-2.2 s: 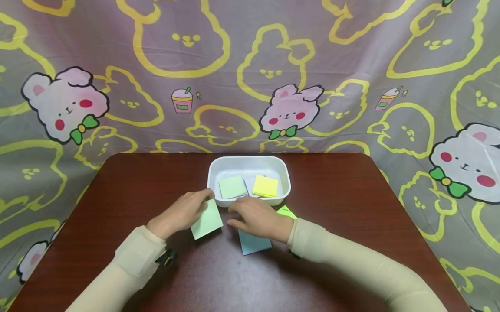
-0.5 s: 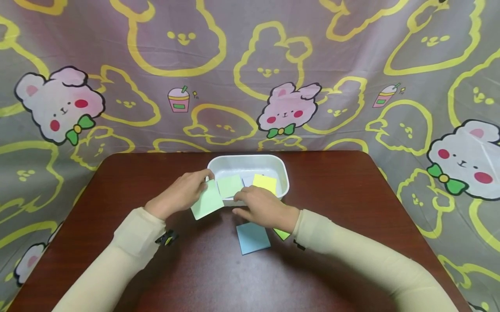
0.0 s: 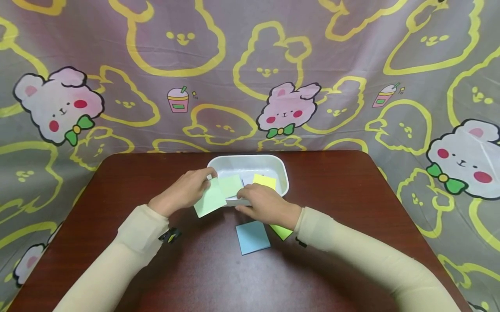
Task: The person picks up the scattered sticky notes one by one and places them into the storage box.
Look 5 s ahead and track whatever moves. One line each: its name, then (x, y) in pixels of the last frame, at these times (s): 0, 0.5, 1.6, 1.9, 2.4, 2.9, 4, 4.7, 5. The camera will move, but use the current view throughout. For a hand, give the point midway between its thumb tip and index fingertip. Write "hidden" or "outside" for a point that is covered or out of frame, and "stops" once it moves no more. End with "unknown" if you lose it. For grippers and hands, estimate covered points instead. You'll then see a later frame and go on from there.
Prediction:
pale green sticky note pad: (209, 197) (212, 194) (217, 184) (218, 182) (222, 180) (225, 180) (231, 181) (236, 182) (236, 182)
left hand: (212, 180) (212, 176) (219, 167) (220, 164) (224, 162) (227, 162) (236, 165) (239, 172) (238, 170)
right hand: (236, 205) (239, 202) (244, 194) (245, 193) (247, 192) (249, 190) (252, 187) stops

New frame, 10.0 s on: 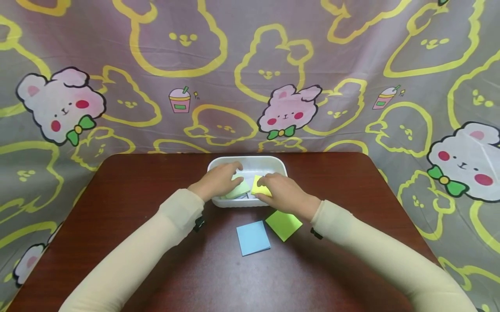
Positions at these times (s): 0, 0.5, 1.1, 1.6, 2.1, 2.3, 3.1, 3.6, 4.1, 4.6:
left hand: (242, 174) (244, 177) (244, 181) (245, 187) (246, 194) (248, 196) (254, 207) (257, 213) (258, 220) (260, 221)
right hand: (256, 192) (257, 194) (258, 198) (260, 203) (263, 213) (265, 215) (272, 220) (278, 219) stops

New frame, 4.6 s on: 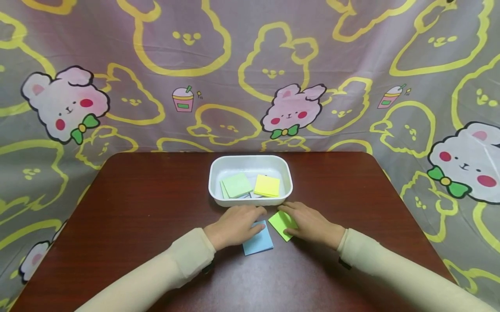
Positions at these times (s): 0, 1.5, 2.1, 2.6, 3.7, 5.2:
lime green sticky note pad: (287, 224) (291, 226) (293, 225) (295, 221) (303, 206) (302, 193)
left hand: (264, 221) (263, 223) (264, 222) (267, 219) (270, 210) (270, 197)
right hand: (281, 221) (288, 225) (287, 216) (289, 212) (297, 199) (295, 185)

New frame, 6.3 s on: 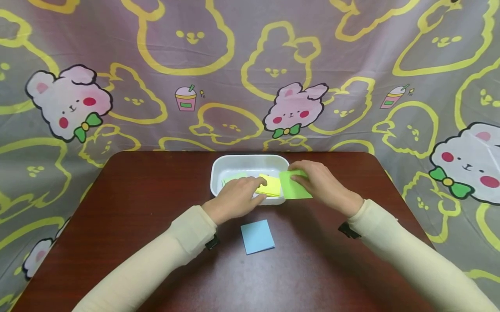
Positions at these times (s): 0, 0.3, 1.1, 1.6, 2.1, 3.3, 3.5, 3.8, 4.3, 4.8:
lime green sticky note pad: (295, 185) (293, 181) (285, 178) (282, 176) (277, 174) (271, 178) stops
left hand: (266, 191) (265, 189) (260, 185) (258, 184) (256, 182) (250, 180) (249, 181) (249, 180) (247, 178) (243, 178)
right hand: (290, 175) (287, 172) (281, 168) (276, 166) (272, 165) (265, 169) (264, 171) stops

